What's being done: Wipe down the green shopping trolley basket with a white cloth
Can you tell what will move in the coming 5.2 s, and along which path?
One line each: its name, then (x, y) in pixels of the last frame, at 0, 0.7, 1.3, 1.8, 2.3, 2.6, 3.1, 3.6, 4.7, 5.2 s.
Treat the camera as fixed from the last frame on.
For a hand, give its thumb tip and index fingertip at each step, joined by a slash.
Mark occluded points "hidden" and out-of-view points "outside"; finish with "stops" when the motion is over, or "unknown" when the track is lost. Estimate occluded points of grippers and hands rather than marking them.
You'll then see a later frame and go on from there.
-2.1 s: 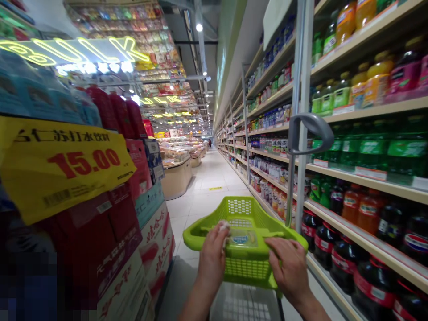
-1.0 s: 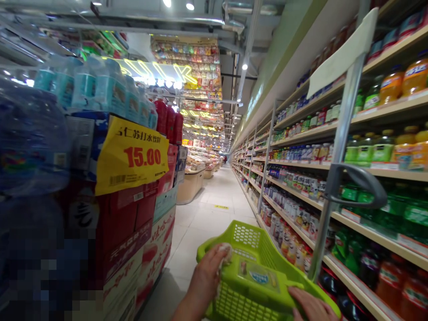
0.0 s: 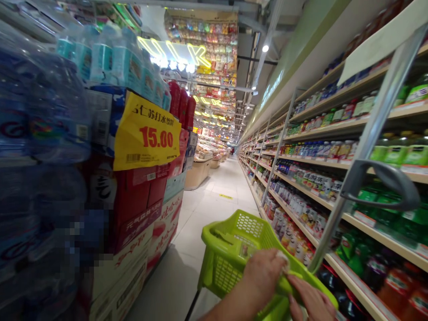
green shopping trolley: (249, 260) (248, 261) (248, 262) (243, 263) (236, 291) (230, 308) (230, 313) outside outside outside
white cloth: (282, 260) (288, 265) (294, 269) (302, 273) (311, 292) (285, 304) (321, 312) outside (300, 302) (267, 294)
left hand: (276, 269)/(284, 263) (285, 276)/(280, 245) (237, 274)/(237, 240) (238, 287)/(236, 245) (234, 320)/(229, 263) outside/(222, 278) outside/(220, 280) outside outside/(213, 309) outside/(213, 320)

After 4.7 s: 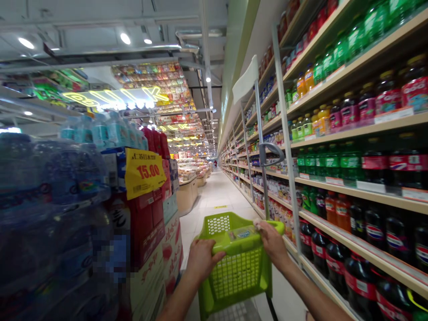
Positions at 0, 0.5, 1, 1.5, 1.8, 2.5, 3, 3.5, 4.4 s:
green shopping trolley: (234, 257) (233, 255) (231, 253) (229, 251) (233, 258) (237, 262) (242, 267) stops
white cloth: (258, 225) (240, 228) (242, 229) (271, 224) (286, 228) (282, 228) (306, 229) (303, 240) (279, 239)
left hand: (224, 250)/(216, 250) (224, 247)/(217, 253) (238, 254)/(231, 251) (257, 250)/(253, 242) (255, 258)/(250, 246) (226, 284)/(226, 257) (235, 294)/(234, 262) (240, 291)/(238, 261) (226, 294)/(226, 266)
right hand: (259, 228)/(254, 223) (246, 238)/(237, 231) (249, 236)/(241, 232) (277, 228)/(269, 224) (293, 234)/(282, 227) (287, 242)/(277, 233) (313, 245)/(305, 229) (313, 263)/(303, 247) (281, 248)/(272, 240)

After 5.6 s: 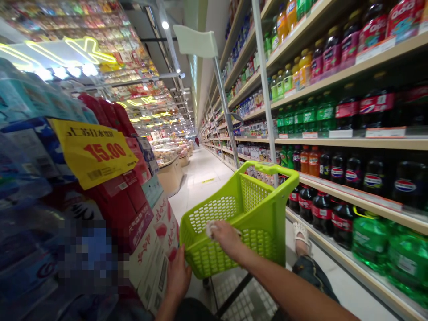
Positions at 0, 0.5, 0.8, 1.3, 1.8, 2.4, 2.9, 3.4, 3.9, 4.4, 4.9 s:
white cloth: (211, 229) (198, 241) (215, 267) (217, 235) (235, 228) (252, 220) (267, 194) (283, 190) (284, 210) (266, 196) (252, 218)
right hand: (212, 235)/(212, 234) (202, 254)/(198, 249) (211, 266)/(209, 265) (226, 246)/(219, 241) (243, 237)/(236, 233) (263, 226)/(252, 219) (278, 211)/(268, 202) (291, 200)/(281, 191) (293, 206)/(284, 197) (275, 212)/(267, 202) (260, 230)/(252, 219)

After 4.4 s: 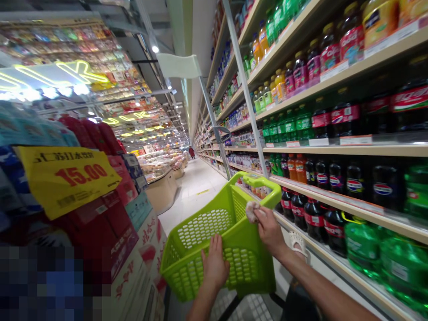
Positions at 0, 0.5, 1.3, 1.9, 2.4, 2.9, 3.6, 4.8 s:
green shopping trolley: (222, 241) (225, 242) (230, 245) (230, 246) (227, 239) (223, 243) (223, 242) (220, 246)
white cloth: (252, 210) (240, 236) (210, 277) (180, 278) (218, 257) (238, 260) (254, 248) (243, 215)
left hand: (220, 266)/(218, 237) (211, 277)/(207, 246) (171, 299)/(176, 267) (164, 298)/(173, 266) (189, 284)/(199, 255) (209, 269)/(216, 242) (230, 255)/(235, 228) (233, 251)/(235, 224)
right hand: (261, 227)/(253, 217) (249, 248)/(239, 236) (216, 275)/(207, 270) (192, 286)/(186, 280) (225, 261)/(218, 257) (242, 253)/(234, 249) (261, 244)/(252, 236) (255, 210)/(247, 210)

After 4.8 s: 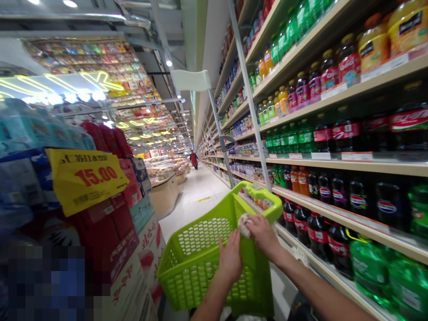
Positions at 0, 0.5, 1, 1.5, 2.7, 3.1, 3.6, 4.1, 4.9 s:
green shopping trolley: (221, 253) (222, 250) (224, 252) (226, 251) (230, 258) (228, 256) (231, 256) (229, 256) (228, 254)
white cloth: (245, 224) (233, 236) (232, 234) hidden (202, 257) (197, 256) (182, 266) (172, 269) (213, 249)
left hand: (233, 260)/(236, 232) (210, 284)/(216, 249) (212, 275)/(214, 249) unknown
right hand: (257, 219)/(249, 219) (244, 230)/(238, 233) (243, 232)/(235, 233) (247, 226)/(243, 222) (247, 230)/(244, 226) (235, 248)/(230, 244) (237, 249)/(232, 244) (235, 252)/(229, 244) (233, 253)/(226, 242)

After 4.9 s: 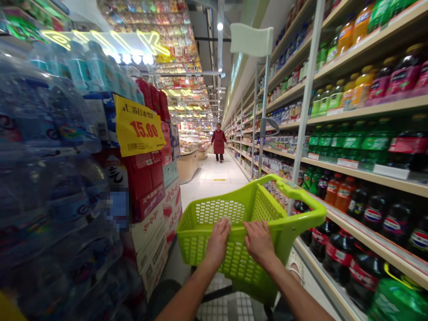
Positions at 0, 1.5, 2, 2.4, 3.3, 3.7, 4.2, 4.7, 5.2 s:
white cloth: (227, 224) (228, 226) (229, 225) (231, 227) (238, 222) (243, 218) (277, 209) (287, 204) (297, 206)
left hand: (217, 236)/(227, 224) (217, 236)/(228, 226) (220, 234)/(229, 225) (220, 235)/(230, 225) (232, 220)/(236, 214) (213, 231)/(213, 219) (212, 241)/(213, 222) stops
right hand: (247, 235)/(242, 223) (249, 236)/(244, 223) (249, 236)/(244, 221) (249, 236)/(244, 221) (242, 231)/(238, 213) (245, 225)/(239, 218) (286, 214)/(276, 206) (298, 213)/(285, 203) (306, 210)/(295, 200)

